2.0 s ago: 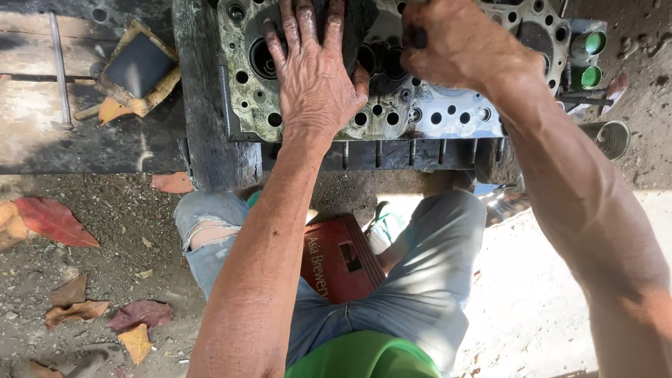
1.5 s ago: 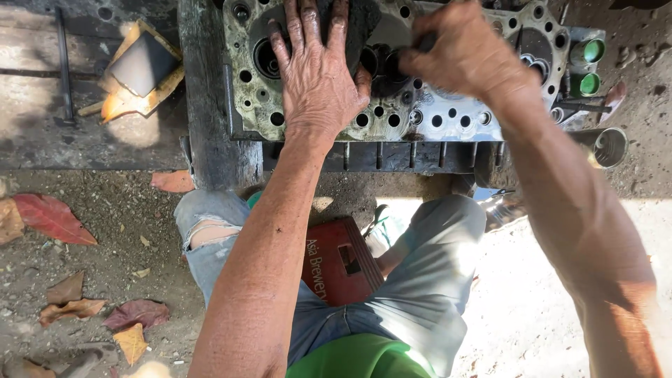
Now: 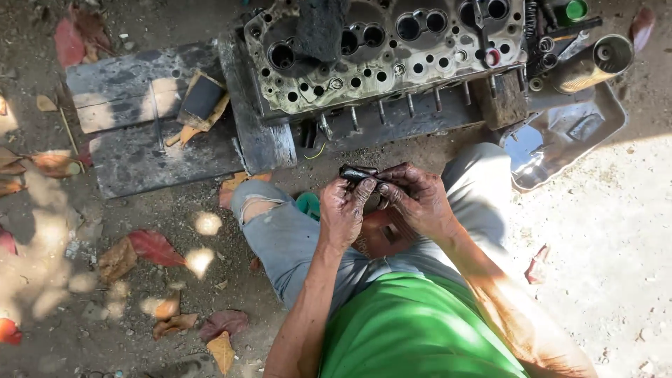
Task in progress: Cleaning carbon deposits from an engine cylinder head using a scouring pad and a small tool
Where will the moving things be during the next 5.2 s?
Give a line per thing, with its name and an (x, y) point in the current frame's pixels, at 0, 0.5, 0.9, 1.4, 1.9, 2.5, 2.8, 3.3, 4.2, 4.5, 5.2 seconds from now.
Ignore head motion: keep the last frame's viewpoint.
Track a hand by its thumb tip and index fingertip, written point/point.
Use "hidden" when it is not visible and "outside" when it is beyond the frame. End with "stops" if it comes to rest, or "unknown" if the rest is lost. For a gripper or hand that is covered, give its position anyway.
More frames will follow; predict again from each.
black scouring pad: (320, 27) (320, 27) (320, 27) (366, 33) (360, 40) (369, 33) (372, 29) (372, 16) (383, 52) (374, 48) (390, 30)
black cylindrical hand tool: (359, 174) (354, 173) outside outside outside outside outside outside outside (432, 6) (435, 6)
left hand: (378, 181)/(376, 182) (369, 171)/(368, 178) (359, 62)/(343, 54) (368, 53)/(367, 19) (385, 71)/(360, 57) (362, 65)/(364, 55) (369, 61)/(367, 50) (371, 41)/(371, 7) (384, 67)/(375, 14) (378, 67)/(373, 13) (384, 45)/(388, 23)
right hand: (381, 187)/(381, 177) (375, 194)/(379, 187) (446, 3)/(442, 10) (435, 7)/(438, 15) (431, 11)/(439, 10) (434, 8)/(442, 3) (441, 9)/(448, 2) (436, 7)/(441, 6) (433, 13)/(440, 13) (432, 16)/(440, 9) (435, 19)/(442, 18)

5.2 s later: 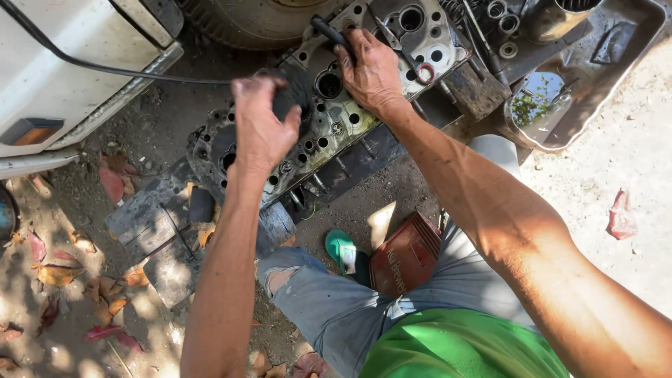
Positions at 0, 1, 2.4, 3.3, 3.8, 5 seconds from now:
black scouring pad: (294, 94) (306, 106) (245, 173) (246, 169) (244, 166) (219, 140)
black cylindrical hand tool: (333, 36) (337, 33) (347, 52) (360, 56) (361, 59) (267, 96)
left hand: (297, 110)/(288, 90) (293, 130)/(312, 82) (261, 191)/(252, 185) (263, 189)/(256, 181) (264, 187)/(254, 178) (255, 168)/(222, 151)
right hand: (340, 49)/(347, 42) (344, 47)/(351, 39) (347, 63)/(355, 55) (359, 66)/(368, 59) (360, 69)/(368, 61) (268, 101)/(269, 86)

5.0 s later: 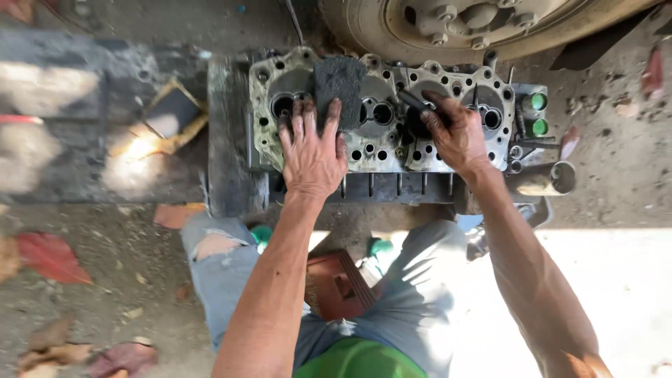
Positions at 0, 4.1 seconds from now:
black cylindrical hand tool: (417, 104) (402, 102)
right hand: (420, 110)/(421, 99) (422, 87)/(437, 105)

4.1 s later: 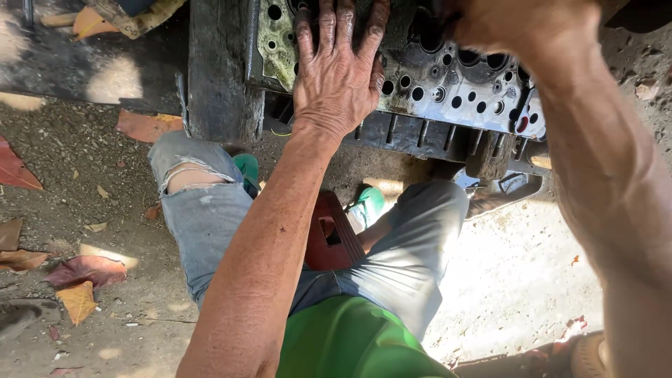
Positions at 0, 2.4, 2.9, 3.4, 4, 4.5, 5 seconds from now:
black cylindrical hand tool: (446, 21) (433, 25) hidden hidden (444, 23) (429, 26) (437, 24)
right hand: (479, 2)/(494, 31) (456, 20)/(450, 36) unknown

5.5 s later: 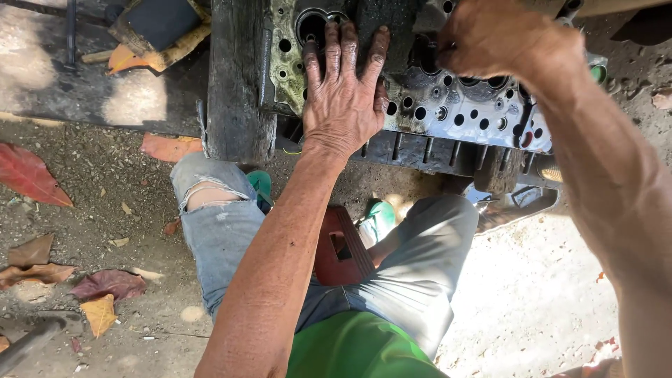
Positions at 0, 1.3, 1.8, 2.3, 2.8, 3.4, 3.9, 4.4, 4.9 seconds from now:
black cylindrical hand tool: (441, 48) hidden (434, 50) (456, 47) (440, 52) (446, 53) (444, 54) stops
left hand: (379, 91)/(380, 31) (375, 92)/(377, 31) (374, 87)/(376, 30) (375, 93)/(376, 34) (378, 94)/(380, 33) (378, 94)/(381, 33) (383, 98)/(386, 38) (384, 100)/(392, 43) (383, 101)/(389, 45)

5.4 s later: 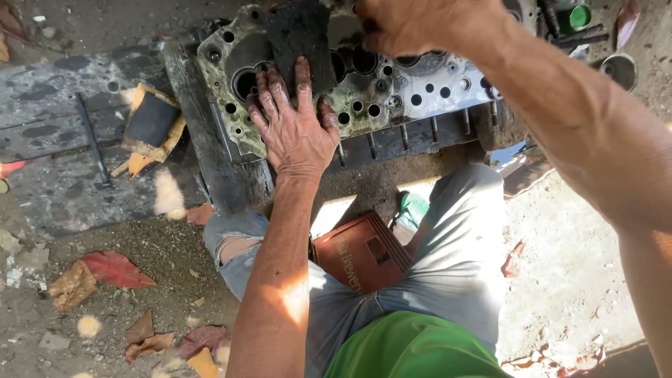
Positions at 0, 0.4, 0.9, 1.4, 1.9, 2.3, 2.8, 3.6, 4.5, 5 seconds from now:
black cylindrical hand tool: (369, 27) (356, 56) (360, 57) (362, 46) (358, 42) (362, 41) (366, 46) (358, 50) (360, 51) (354, 45)
right hand: (368, 41)/(395, 38) (368, 47)/(381, 53) (381, 44)/(389, 56) (370, 39)/(395, 41) (377, 44)/(388, 40) (375, 37)/(400, 47) (367, 48)/(394, 46) (358, 48)/(365, 49) (367, 53)/(381, 56) (361, 47)/(374, 52)

